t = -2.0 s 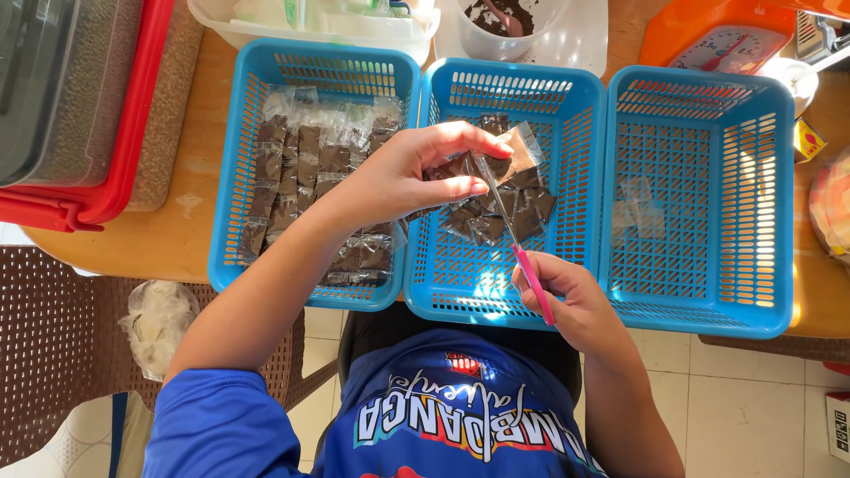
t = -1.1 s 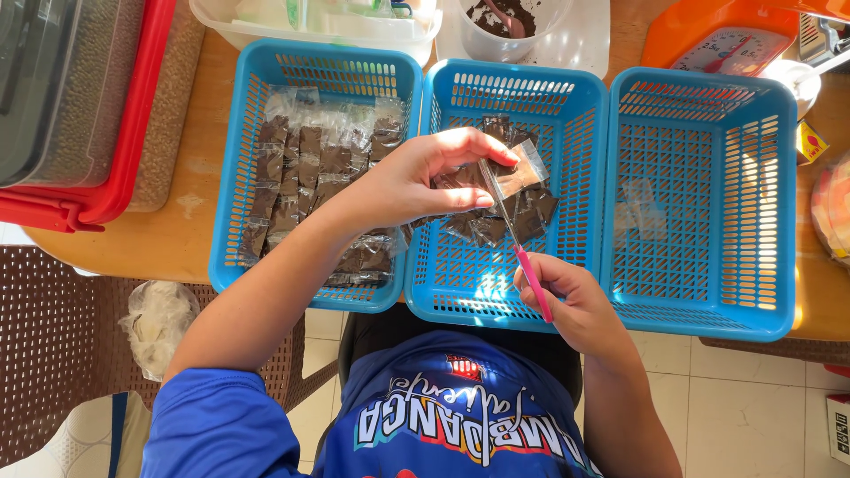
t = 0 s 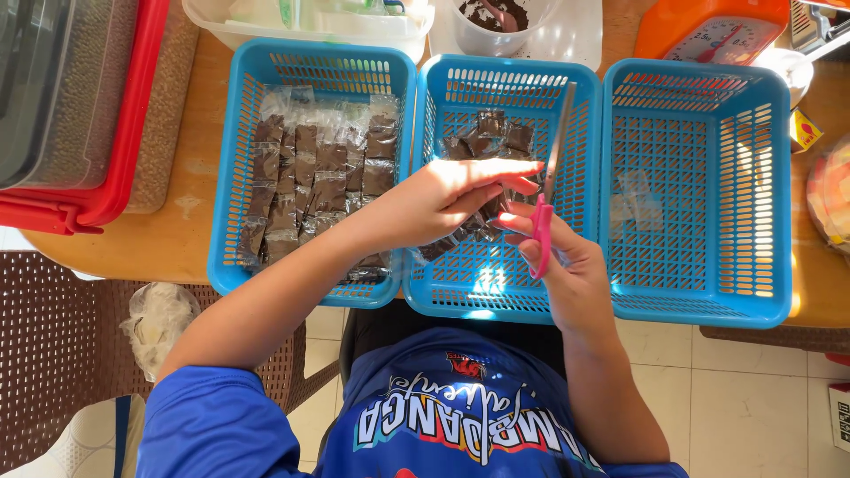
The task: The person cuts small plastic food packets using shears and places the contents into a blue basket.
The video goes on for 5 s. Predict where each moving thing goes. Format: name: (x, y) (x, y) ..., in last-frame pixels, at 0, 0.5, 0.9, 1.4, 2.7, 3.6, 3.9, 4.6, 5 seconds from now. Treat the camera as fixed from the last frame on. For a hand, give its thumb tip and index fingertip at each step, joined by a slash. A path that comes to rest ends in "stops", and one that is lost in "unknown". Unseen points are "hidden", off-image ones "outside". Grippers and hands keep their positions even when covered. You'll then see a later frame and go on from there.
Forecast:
pink-handled scissors: (546, 197) (587, 175) (542, 227) (514, 239) (516, 236) (514, 235) (521, 232) (540, 192) (592, 175)
strip of clear packets of brown powder: (467, 223) (480, 205) (465, 158) (460, 160) (461, 164) (464, 172) (447, 166) (476, 209) (486, 202)
left hand: (500, 192)/(539, 172) (494, 221)/(509, 198) (469, 169)/(485, 135) (471, 170)/(489, 133) (473, 182)/(492, 146) (476, 186)/(495, 151) (475, 178)/(488, 132) (496, 225)/(522, 166) (497, 226)/(524, 171)
right hand: (523, 243)/(507, 222) (557, 223)/(539, 203) (525, 286)/(529, 268) (509, 289)/(523, 298) (515, 273)/(535, 296) (513, 269)/(534, 295) (518, 267)/(535, 294) (523, 239)/(506, 225) (561, 226)/(541, 205)

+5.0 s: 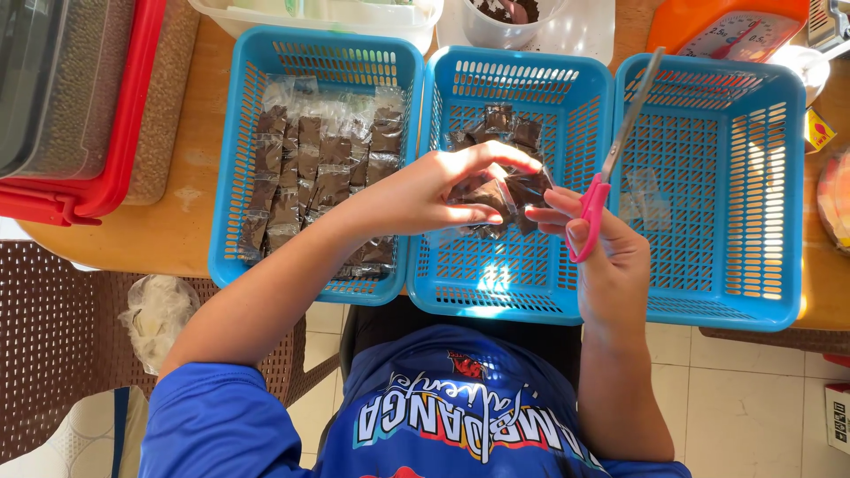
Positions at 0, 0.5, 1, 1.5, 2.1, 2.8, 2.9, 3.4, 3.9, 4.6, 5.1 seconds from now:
pink-handled scissors: (604, 174) (548, 231) (520, 234) (521, 234) (522, 235) (520, 234) (520, 233) (560, 200) (578, 183) (527, 229) (518, 236)
strip of clear packets of brown powder: (494, 199) (476, 145) (476, 151) (479, 154) (481, 160) (480, 167) (480, 168) (477, 179) (502, 204) (492, 141) (497, 152)
left hand: (506, 224)/(535, 168) (482, 160)/(494, 119) (485, 170)/(502, 133) (486, 177)/(506, 138) (490, 183)/(511, 138) (497, 191)/(515, 146) (494, 191)/(512, 146) (495, 197)/(527, 154) (492, 212)/(511, 189) (479, 169)/(493, 131) (478, 179)/(496, 147)
right hand: (571, 225)/(550, 203) (538, 295)/(518, 266) (521, 274)/(526, 290) (521, 275)/(530, 292) (519, 273)/(536, 294) (519, 269)/(536, 294) (519, 266)/(536, 293) (535, 246)/(518, 234) (553, 230)/(534, 212) (530, 277)/(521, 281) (518, 276)/(532, 294)

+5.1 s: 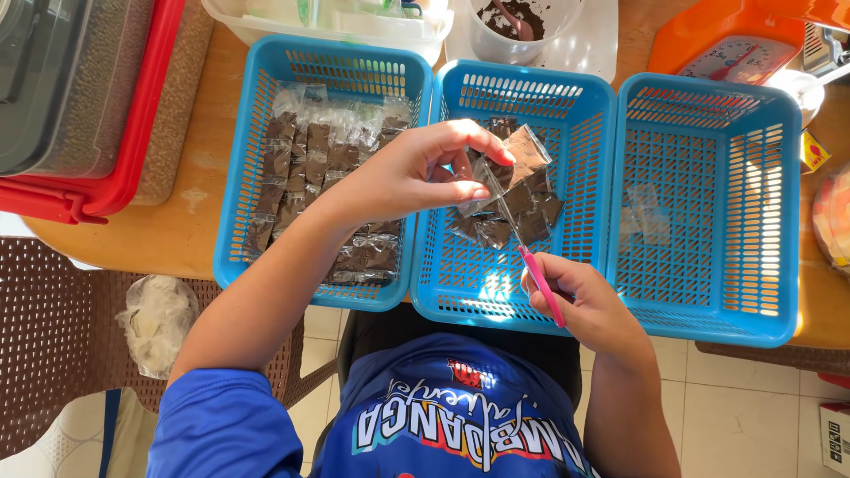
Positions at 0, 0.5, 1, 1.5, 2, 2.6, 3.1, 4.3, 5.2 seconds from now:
pink-handled scissors: (522, 247) (521, 249) (521, 250) (537, 242) (603, 232) (627, 239) (676, 208) (677, 215) (670, 221)
strip of clear packets of brown powder: (505, 165) (503, 168) (505, 181) (487, 160) (495, 176) (594, 236) hidden hidden hidden
strip of clear packets of brown powder: hidden hidden hidden hidden hidden (401, 191) (382, 198) (379, 196) (449, 185)
left hand: (485, 190)/(503, 159) (486, 194)/(504, 163) (492, 209)/(511, 182) (484, 183)/(501, 148) (479, 189)/(501, 174) (571, 251)/(590, 201) (366, 223)/(373, 218) (373, 218)/(372, 216) (442, 169)/(466, 163)
right hand: (522, 286)/(534, 304) (520, 285)/(540, 308) (519, 285)/(540, 308) (534, 285)/(547, 308) (590, 271)/(577, 293) (607, 269)/(591, 255) (666, 240)/(664, 242) (662, 247)/(672, 261) (650, 259)/(642, 263)

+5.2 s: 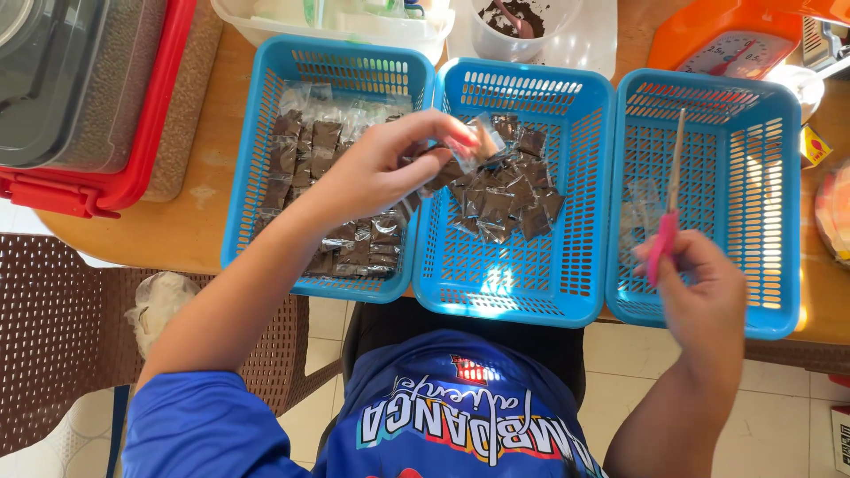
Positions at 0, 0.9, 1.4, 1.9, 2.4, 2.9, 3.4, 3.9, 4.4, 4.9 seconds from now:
pink-handled scissors: (671, 210) (532, 252) (527, 249) (527, 249) (527, 248) (527, 247) (553, 224) (592, 187) (590, 190) (529, 242)
strip of clear packets of brown powder: (452, 166) (486, 173) (482, 171) (479, 169) (481, 174) (483, 178) (471, 204) (497, 201) (493, 189) (486, 147)
left hand: (445, 157)/(468, 150) (493, 190)/(519, 159) (495, 189)/(516, 155) (497, 191)/(519, 154) (496, 197)/(518, 161) (500, 200)/(524, 166) (506, 202)/(537, 152) (505, 223)/(532, 168) (498, 201)/(513, 182) (492, 172)/(509, 126)
right hand: (651, 248)/(643, 253) (535, 298)/(542, 307) (524, 290)/(539, 306) (524, 285)/(539, 308) (524, 284)/(538, 308) (523, 284)/(537, 308) (539, 271)/(520, 262) (573, 235)/(544, 215) (571, 236)/(549, 223) (530, 293)/(528, 291)

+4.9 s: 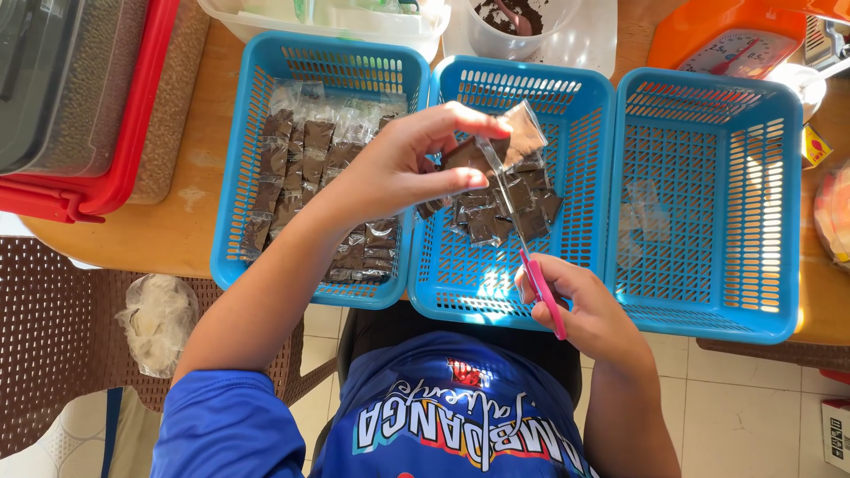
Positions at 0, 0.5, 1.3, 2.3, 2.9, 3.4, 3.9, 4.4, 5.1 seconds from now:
pink-handled scissors: (523, 250) (524, 245) (525, 246) (532, 240) (557, 202) (606, 184) (536, 244) (526, 240) (526, 240)
strip of clear packets of brown powder: (478, 159) (480, 172) (483, 179) (468, 181) (493, 208) (505, 204) (489, 147) (494, 159) (494, 164)
left hand: (485, 179)/(503, 132) (488, 189)/(508, 144) (493, 201)/(517, 149) (496, 200)/(521, 140) (514, 234)/(540, 165) (504, 225)/(512, 203) (483, 171)/(500, 128) (486, 183)/(507, 140) (488, 185)/(512, 144)
right hand: (524, 304)/(522, 300) (523, 286)/(533, 305) (518, 282)/(539, 308) (524, 281)/(537, 305) (532, 249)/(519, 226) (576, 232)/(552, 208) (522, 309)/(531, 289) (521, 289)/(533, 300) (525, 283)/(540, 304)

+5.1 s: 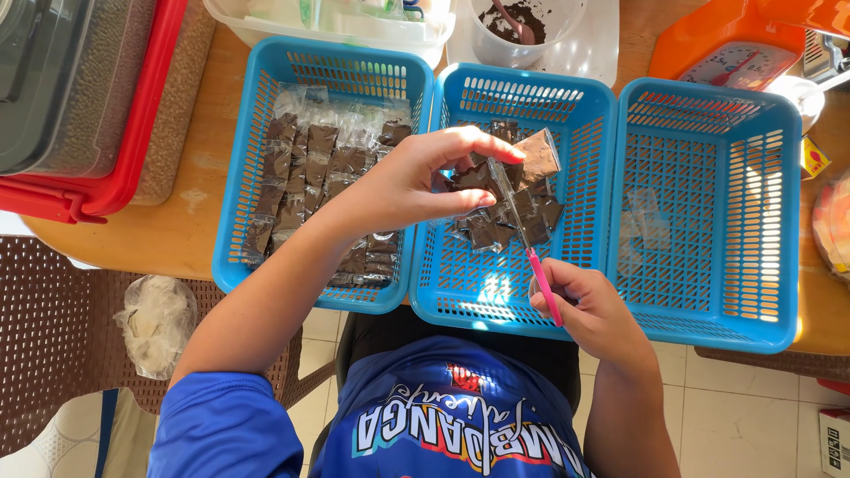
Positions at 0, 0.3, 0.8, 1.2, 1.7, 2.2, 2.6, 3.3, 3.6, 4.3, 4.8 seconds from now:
pink-handled scissors: (529, 247) (528, 247) (534, 248) (558, 211) (593, 199) (582, 216) (526, 248) (528, 248) (532, 250) (533, 253) (578, 232)
strip of clear packets of brown powder: (499, 171) (502, 178) (474, 169) (498, 212) (514, 213) (508, 155) (506, 152) (509, 165) (510, 166) (496, 171) (488, 194)
left hand: (493, 191)/(517, 151) (496, 201)/(522, 160) (491, 185)/(508, 136) (506, 236)/(540, 175) (495, 226)/(517, 198) (490, 190)/(509, 159) (486, 190)/(503, 148) (487, 199)/(508, 159) (487, 198)/(508, 157) (487, 202)/(510, 160) (491, 214)/(514, 178)
right hand: (528, 289)/(542, 310) (527, 289)/(542, 310) (530, 291)/(539, 310) (538, 256)/(522, 236) (574, 244)/(550, 225) (548, 279)/(553, 249) (519, 304)/(524, 299) (523, 295)/(537, 308) (529, 291)/(546, 310) (532, 294)/(551, 314) (566, 276)/(566, 291)

